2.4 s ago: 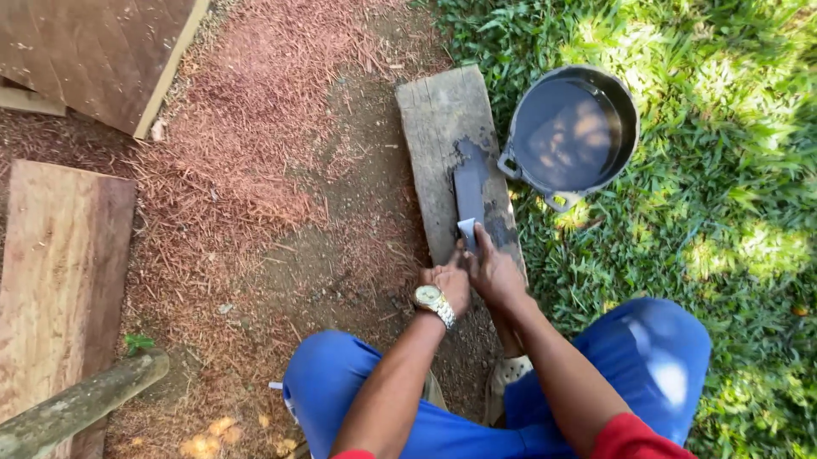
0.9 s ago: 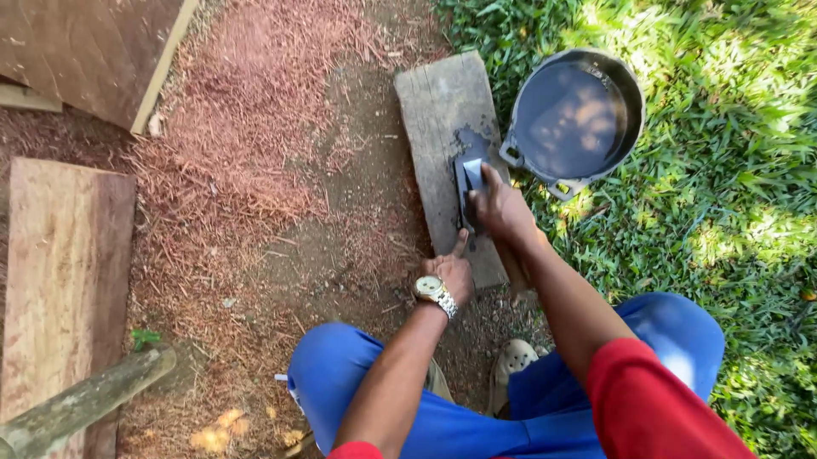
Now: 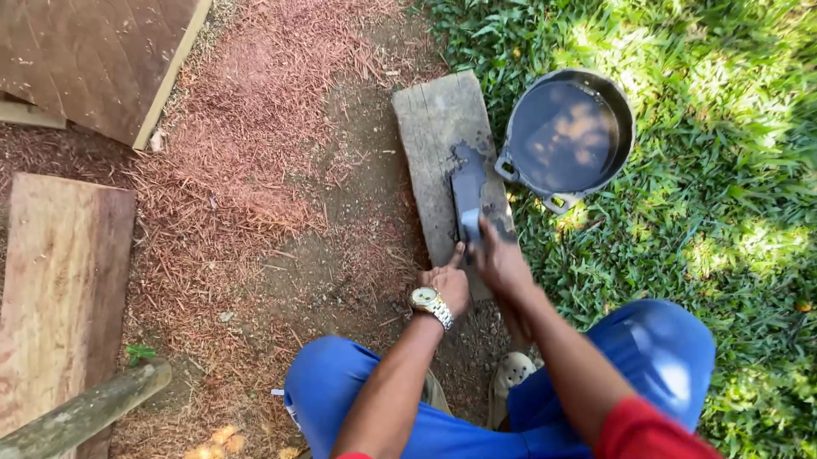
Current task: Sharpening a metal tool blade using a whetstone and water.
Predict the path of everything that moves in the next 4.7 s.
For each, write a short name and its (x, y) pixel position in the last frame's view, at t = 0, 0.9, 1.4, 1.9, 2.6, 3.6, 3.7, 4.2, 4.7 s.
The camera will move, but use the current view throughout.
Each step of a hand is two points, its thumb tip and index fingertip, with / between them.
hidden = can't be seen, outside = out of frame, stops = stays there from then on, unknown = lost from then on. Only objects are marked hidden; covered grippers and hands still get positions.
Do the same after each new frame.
wide chisel with wooden handle: (494, 273) (494, 270) (494, 257) (502, 230) (512, 320) (511, 312) (511, 312) (508, 312) (515, 315)
left hand: (454, 290)/(458, 289) (454, 286)/(456, 295) (453, 282)/(460, 253) (457, 294)/(461, 286) (481, 261)/(494, 248) (499, 298)/(530, 277) (498, 299)/(528, 277) (498, 297)/(526, 276) (510, 285)/(508, 278)
right hand: (475, 242)/(484, 212) (476, 243)/(487, 214) (477, 224)/(489, 197) (479, 190)/(496, 160) (514, 304)/(495, 298) (507, 315)/(494, 314) (507, 316)/(494, 311) (504, 315)/(492, 312) (515, 294)/(498, 293)

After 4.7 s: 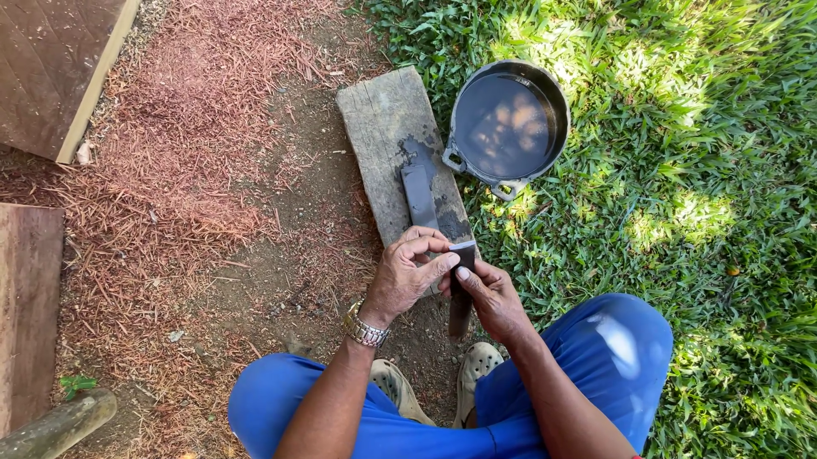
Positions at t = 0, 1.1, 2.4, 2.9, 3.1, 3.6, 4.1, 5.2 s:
wide chisel with wooden handle: (461, 291) (467, 280) (513, 198) (486, 259) (450, 257) (438, 258) (443, 279) (523, 183)
left hand: (452, 261)/(451, 255) (438, 240)/(441, 221) (442, 238)/(421, 202) (393, 195)/(409, 174) (405, 238)/(427, 200) (425, 244)/(430, 210) (432, 273)/(437, 234) (386, 241)/(435, 215)
right hand: (460, 271)/(444, 272) (456, 259)/(446, 259) (501, 199)/(516, 160) (477, 269)/(492, 221) (443, 270)/(458, 232) (432, 290)/(449, 243) (444, 305)/(454, 270) (518, 206)/(526, 190)

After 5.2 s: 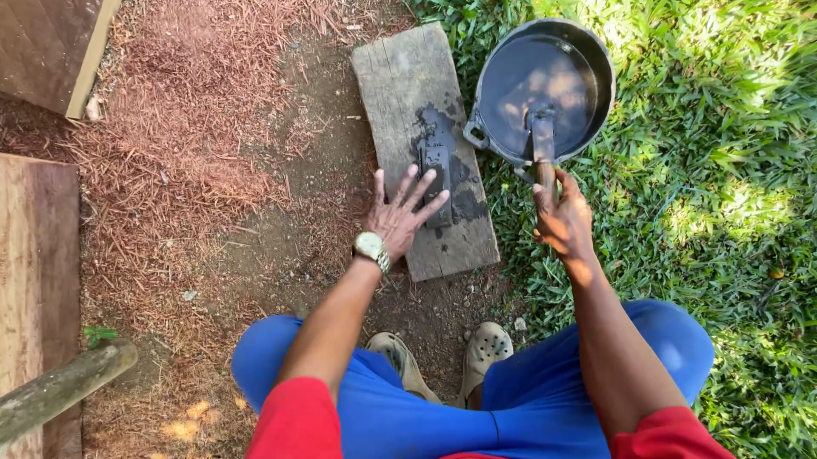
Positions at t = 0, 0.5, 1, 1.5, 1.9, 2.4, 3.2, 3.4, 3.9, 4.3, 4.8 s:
wide chisel with wooden handle: (545, 166) (516, 189) (493, 227) (453, 237) (454, 265) (454, 267) (446, 233) (447, 253) (450, 217) (449, 241) (446, 218)
left hand: (394, 216)/(447, 192) (384, 205)/(439, 170) (392, 219)/(388, 216) (423, 223)/(450, 189) (431, 269)/(452, 221) (443, 268)/(450, 218) (440, 242)/(443, 186) (449, 264)/(443, 204) (440, 224)/(447, 178) (442, 242)/(446, 196) (441, 225)/(444, 174)
right hand: (537, 191)/(549, 173) (528, 230)/(542, 195) (497, 258)/(506, 230) (454, 267)/(463, 235) (457, 290)/(465, 258) (455, 289)/(465, 259) (448, 262)/(458, 235) (448, 274)/(458, 246) (450, 250)/(461, 226) (451, 270)/(461, 242) (448, 248)/(457, 227)

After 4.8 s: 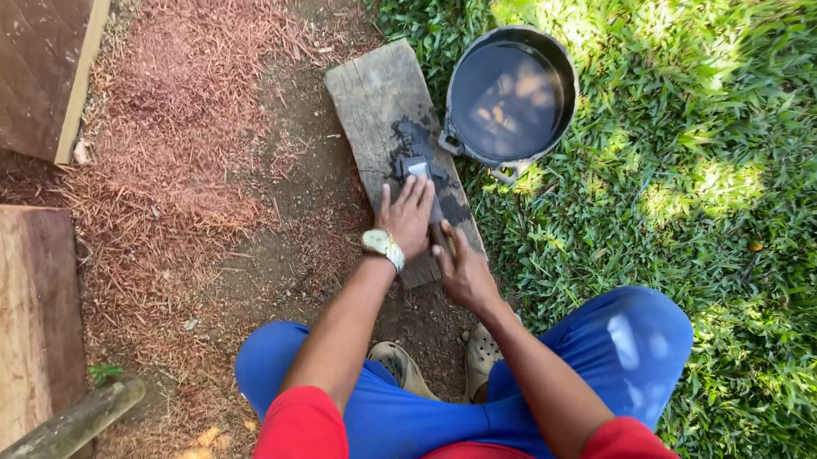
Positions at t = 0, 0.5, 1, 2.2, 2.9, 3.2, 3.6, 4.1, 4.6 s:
wide chisel with wooden handle: (435, 224) (436, 227) (440, 253) (438, 227) (435, 234) (438, 262) (442, 268) (443, 252) (440, 224)
left hand: (431, 232)/(428, 182) (430, 239)/(430, 186) (434, 257)/(432, 207) (430, 236)/(433, 180) (440, 256)/(426, 198) (426, 260)/(427, 208) (438, 277)/(430, 222) (440, 258)/(436, 196) (428, 234)/(434, 185)
right hand: (439, 253)/(447, 232) (435, 248)/(445, 223) (441, 275)/(450, 250) (443, 252)/(450, 228) (436, 255)/(447, 230) (439, 278)/(448, 252) (442, 290)/(451, 264) (442, 279)/(449, 251) (439, 245)/(449, 228)

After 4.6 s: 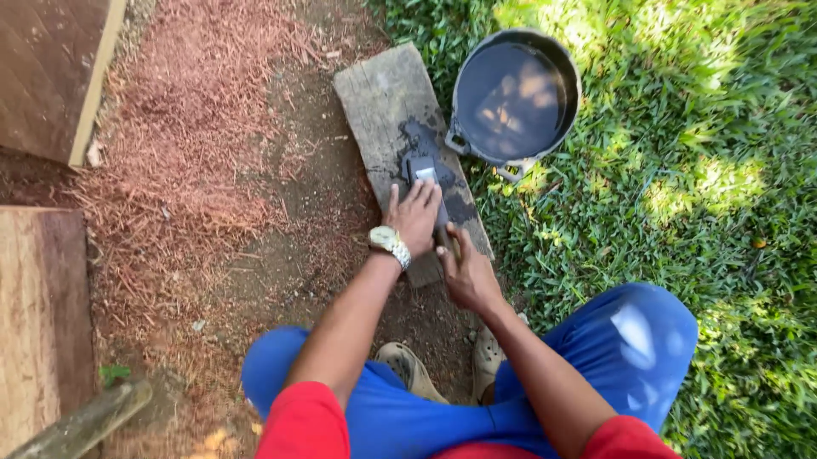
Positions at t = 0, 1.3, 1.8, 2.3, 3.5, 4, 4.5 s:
wide chisel with wooden handle: (442, 228) (443, 225) (446, 249) (450, 270) (451, 273) (451, 267) (446, 235)
left hand: (431, 238)/(436, 190) (437, 230)/(437, 179) (444, 242)/(438, 194) (444, 281)/(442, 224) (445, 292)/(444, 228) (450, 278)/(443, 221) (440, 245)/(439, 196)
right hand: (441, 249)/(451, 232) (440, 242)/(453, 212) (444, 262)/(456, 236) (451, 283)/(461, 254) (451, 289)/(463, 255) (449, 284)/(460, 249) (445, 256)/(456, 225)

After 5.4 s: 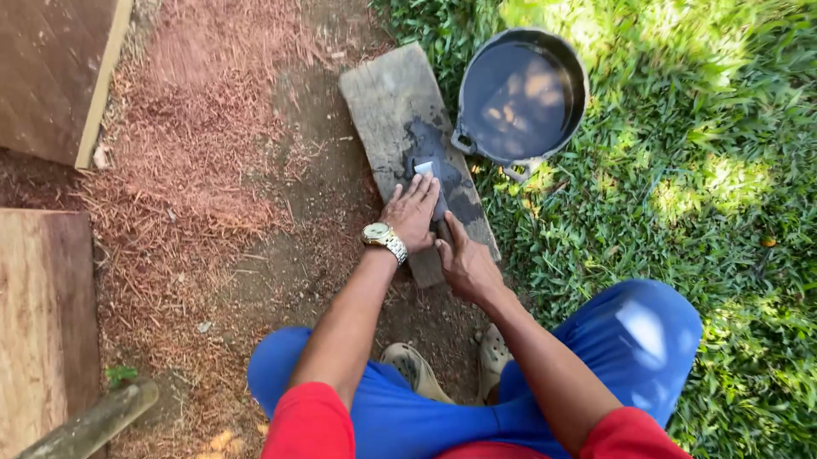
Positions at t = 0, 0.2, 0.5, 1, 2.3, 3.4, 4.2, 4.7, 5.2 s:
wide chisel with wooden handle: (443, 222) (447, 268) (437, 236) (445, 269) (446, 258) (450, 264) (448, 257) (452, 266) (444, 245)
left hand: (433, 236)/(434, 176) (446, 276)/(439, 219) (434, 244)/(428, 189) (444, 285)/(436, 224) (445, 273)/(439, 208) (436, 266)/(443, 221) (438, 264)/(443, 209) (440, 278)/(445, 223) (442, 262)/(440, 204)
right hand: (441, 241)/(453, 209) (448, 292)/(458, 257) (440, 256)/(447, 228) (444, 282)/(454, 250) (444, 273)/(455, 241) (455, 284)/(465, 253) (452, 277)/(461, 245) (451, 288)/(462, 252) (447, 267)/(456, 235)

